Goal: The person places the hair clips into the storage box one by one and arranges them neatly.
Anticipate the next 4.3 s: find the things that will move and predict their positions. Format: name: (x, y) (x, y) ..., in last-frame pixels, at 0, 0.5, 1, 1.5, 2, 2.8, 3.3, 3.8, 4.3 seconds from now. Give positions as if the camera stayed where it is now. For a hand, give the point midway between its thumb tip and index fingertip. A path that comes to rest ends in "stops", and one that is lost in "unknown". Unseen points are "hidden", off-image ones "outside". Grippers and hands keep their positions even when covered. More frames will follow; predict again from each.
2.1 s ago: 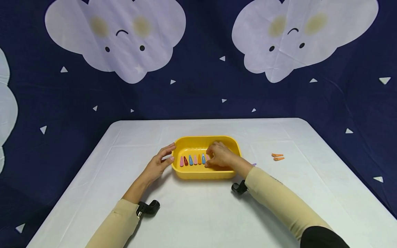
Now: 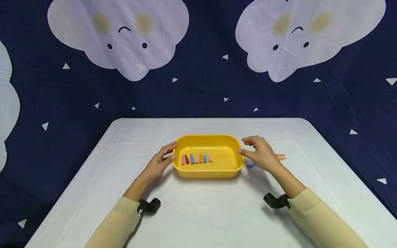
purple hair clip: (251, 166) (251, 166) (251, 166) (252, 166) (253, 165) (254, 165) (254, 165) (255, 163) (256, 158)
right hand: (241, 145) (251, 153) (255, 163) (254, 168) (253, 166) (254, 166) (254, 166) (256, 164) (255, 158)

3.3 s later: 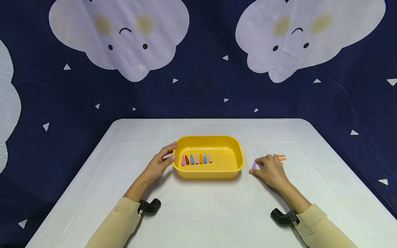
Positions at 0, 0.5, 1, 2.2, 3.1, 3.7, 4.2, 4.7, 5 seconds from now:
purple hair clip: (254, 165) (255, 164) (256, 158) (241, 144) (224, 143) (217, 145) (214, 148) (214, 153) (214, 156)
right hand: (255, 167) (256, 164) (255, 159) (240, 145) (223, 143) (216, 145) (213, 149) (214, 154) (213, 157)

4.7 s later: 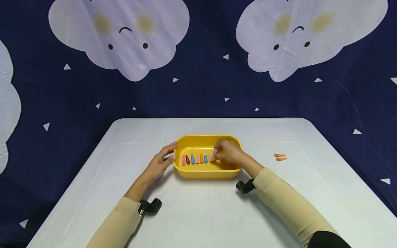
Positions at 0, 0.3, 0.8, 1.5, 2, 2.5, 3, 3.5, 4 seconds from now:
right hand: (215, 154) (214, 156) (213, 158) (213, 159) (213, 158) (214, 151) (217, 144) (231, 135) (254, 135)

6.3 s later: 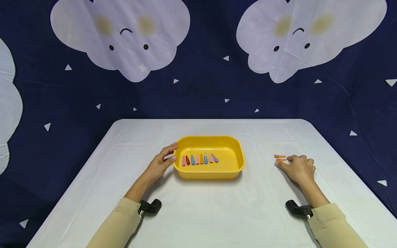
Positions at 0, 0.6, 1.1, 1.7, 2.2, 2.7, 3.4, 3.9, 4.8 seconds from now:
orange hair clip: (281, 160) (280, 159) (280, 159) (280, 158) (276, 155) (266, 150) (250, 145) (239, 145) (225, 147)
right hand: (284, 160) (282, 160) (283, 160) (282, 158) (277, 154) (267, 150) (249, 145) (239, 146) (225, 146)

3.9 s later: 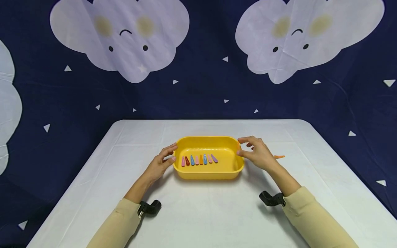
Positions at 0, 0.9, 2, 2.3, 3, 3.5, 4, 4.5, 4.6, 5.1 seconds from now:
orange hair clip: (239, 146) (225, 147) (219, 153) (219, 155) (219, 157) stops
right hand: (238, 146) (225, 147) (219, 154) (219, 156) (218, 159) stops

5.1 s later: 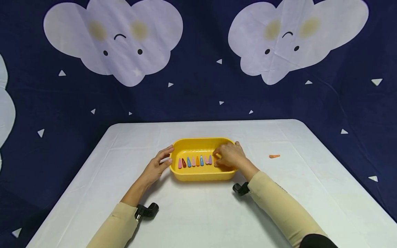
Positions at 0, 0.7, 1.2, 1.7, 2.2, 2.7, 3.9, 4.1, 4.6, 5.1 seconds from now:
right hand: (215, 160) (214, 158) (215, 152) (225, 142) (242, 137) (261, 139) (279, 156) (279, 157) (276, 157) (275, 156)

